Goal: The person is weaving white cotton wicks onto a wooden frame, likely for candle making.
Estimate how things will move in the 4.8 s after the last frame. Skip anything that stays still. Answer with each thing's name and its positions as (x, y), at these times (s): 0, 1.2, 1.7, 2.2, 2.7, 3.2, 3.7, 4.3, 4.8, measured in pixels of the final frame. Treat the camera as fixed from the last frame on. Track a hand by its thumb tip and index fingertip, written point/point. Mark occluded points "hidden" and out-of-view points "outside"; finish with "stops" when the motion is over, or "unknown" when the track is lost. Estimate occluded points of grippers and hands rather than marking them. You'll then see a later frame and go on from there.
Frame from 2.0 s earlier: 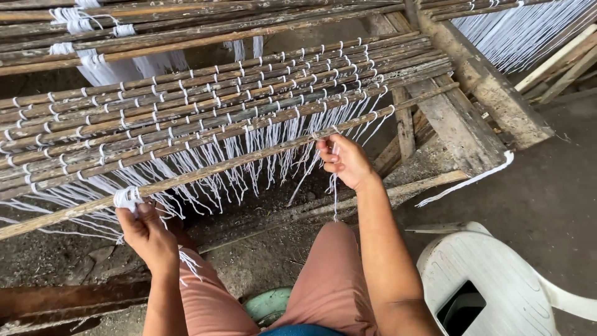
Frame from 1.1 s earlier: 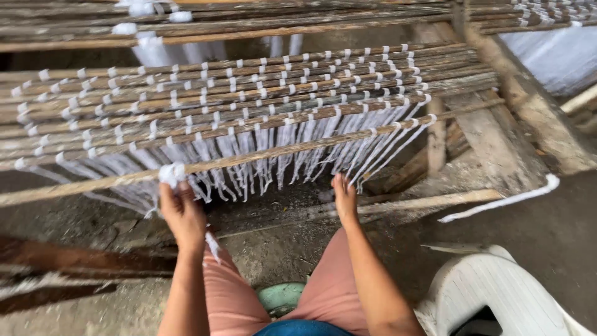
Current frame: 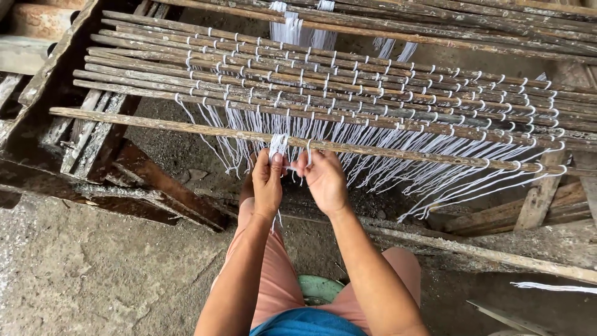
right hand: (311, 154)/(310, 154) (434, 164)/(422, 167) (401, 180)/(380, 187) (298, 208)/(297, 206) (299, 148)/(299, 147) (283, 150)/(283, 150) (297, 156)/(296, 153) (314, 156)/(319, 160) (303, 176)/(292, 178)

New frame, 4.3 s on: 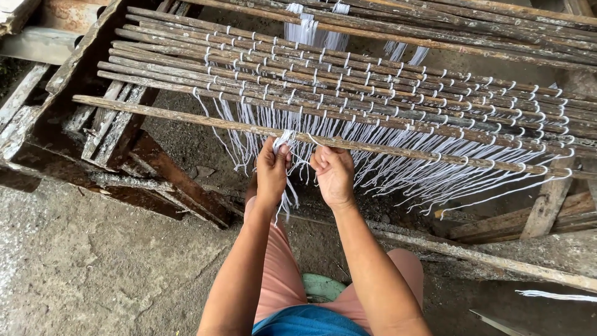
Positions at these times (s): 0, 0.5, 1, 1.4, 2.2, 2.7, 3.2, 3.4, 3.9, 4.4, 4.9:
left hand: (285, 146)/(288, 153) (285, 147)/(288, 152) (289, 149)/(287, 145) (286, 152)/(290, 156) (282, 149)/(287, 152) (283, 152)/(288, 157) (277, 152)/(286, 153) (274, 152)/(281, 151) (280, 152)/(281, 152) (284, 154)/(283, 153) (278, 147)/(282, 150)
right hand: (324, 153)/(328, 157) (312, 172)/(301, 174) (296, 150)/(299, 135) (297, 143)/(298, 145) (388, 152)/(375, 160) (388, 159)/(363, 171) (309, 230)/(309, 237) (295, 161)/(294, 156) (287, 147)/(288, 142) (290, 146)/(289, 144) (313, 147)/(306, 147)

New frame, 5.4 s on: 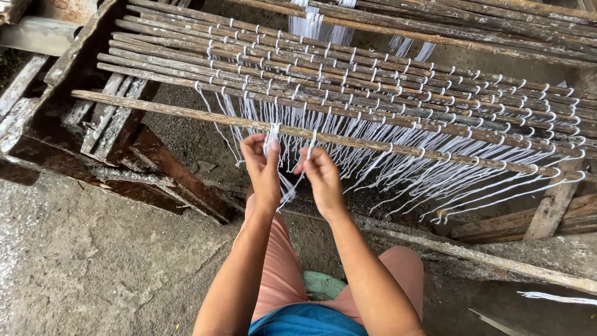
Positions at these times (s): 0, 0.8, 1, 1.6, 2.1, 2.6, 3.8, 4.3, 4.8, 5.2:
bunch of white cotton wicks: (272, 142) (280, 151) (278, 148) (275, 143) (275, 144) (272, 140) (275, 138) (261, 133) stops
left hand: (275, 143)/(268, 139) (298, 159)/(302, 161) (295, 159)/(298, 160) (287, 147)/(291, 151) (292, 153)/(289, 154) (267, 147)/(286, 153) (268, 145)/(273, 146) (248, 138)/(254, 140) (258, 139)/(263, 139) (259, 135)/(263, 133)
right hand: (306, 157)/(301, 155) (306, 160)/(303, 156) (303, 153)/(303, 157) (306, 153)/(302, 151) (298, 155)/(297, 128) (345, 147)/(327, 154) (272, 149)/(275, 143) (300, 145)/(298, 139) (276, 140)/(277, 140) (297, 137)/(282, 141)

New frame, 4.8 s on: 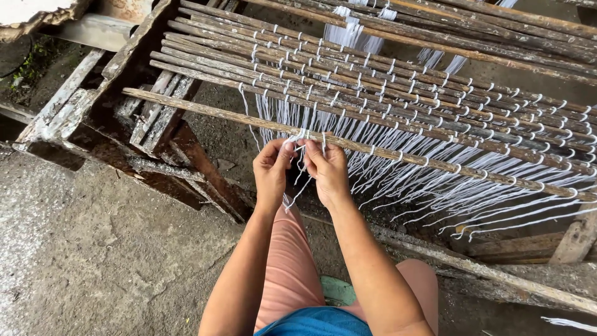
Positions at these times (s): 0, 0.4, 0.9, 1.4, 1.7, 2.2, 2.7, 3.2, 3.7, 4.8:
bunch of white cotton wicks: (297, 139) (294, 137) (295, 137) (294, 138) (293, 141) (255, 130) (258, 131) (255, 133) (247, 128) (247, 131)
left hand: (293, 141)/(297, 141) (293, 137)/(297, 136) (295, 138)/(300, 138) (288, 144)/(297, 145) (282, 149)/(287, 148) (245, 132)/(248, 133) (250, 136)/(255, 137) (245, 143)/(249, 142) (229, 133)/(233, 132) (241, 132)/(245, 133)
right hand: (308, 143)/(309, 143) (329, 142)/(314, 144) (327, 150)/(306, 162) (308, 241)/(319, 250) (296, 153)/(291, 151) (293, 144)/(292, 144) (285, 169)/(277, 170) (280, 194)/(277, 197) (265, 142)/(254, 142) (259, 150)/(253, 151)

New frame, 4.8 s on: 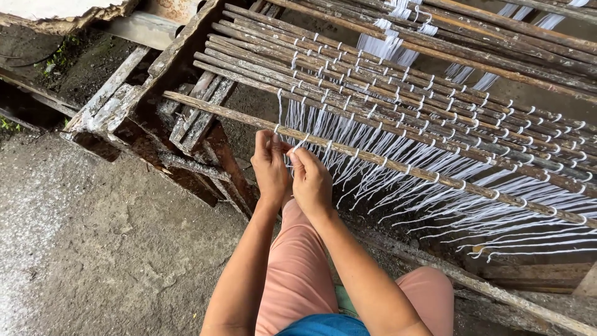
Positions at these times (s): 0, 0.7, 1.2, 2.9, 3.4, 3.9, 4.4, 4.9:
light brown wooden rod: (401, 167) (418, 172) (403, 151) (416, 145) stops
bunch of white cotton wicks: (283, 138) (426, 193) (404, 173) hidden hidden hidden hidden hidden
thin dark wooden rod: hidden hidden hidden (469, 113) (411, 168) (462, 186) (434, 176) (434, 176)
thick bunch of white cotton wicks: hidden hidden hidden (409, 190) (344, 170) (420, 190) (413, 178) (413, 184)
left hand: (276, 139)/(279, 139) (228, 134)/(239, 109) unknown
right hand: (293, 157)/(286, 157) outside outside outside (559, 216)/(552, 206) (556, 222)/(561, 213) (510, 223)/(510, 218) (416, 182)/(416, 176)

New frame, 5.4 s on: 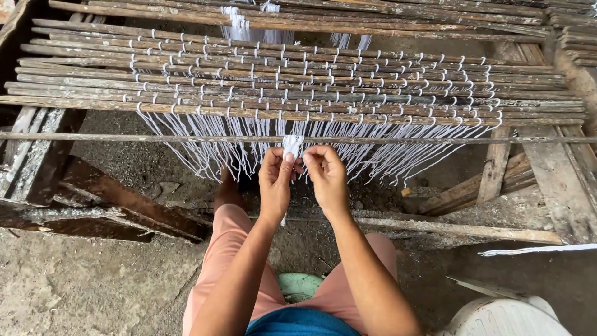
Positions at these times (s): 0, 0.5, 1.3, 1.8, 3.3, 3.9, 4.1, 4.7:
thick bunch of white cotton wicks: (292, 150) (282, 150) (276, 156) (275, 156) (257, 156) (235, 155) (227, 151) (218, 155)
left hand: (289, 154)/(293, 156) (273, 151)/(278, 152) (295, 159)/(297, 157) (294, 165)/(295, 166) (269, 164)/(273, 165) (245, 161)/(251, 161) (239, 159)/(243, 157) (233, 160)/(237, 166)
right hand: (305, 153)/(306, 150) (301, 152)/(302, 152) (307, 156)/(305, 152) (303, 155)/(303, 154) (283, 158)/(283, 152) (317, 149)/(308, 154) (362, 148)/(351, 156) (451, 155)/(441, 167)

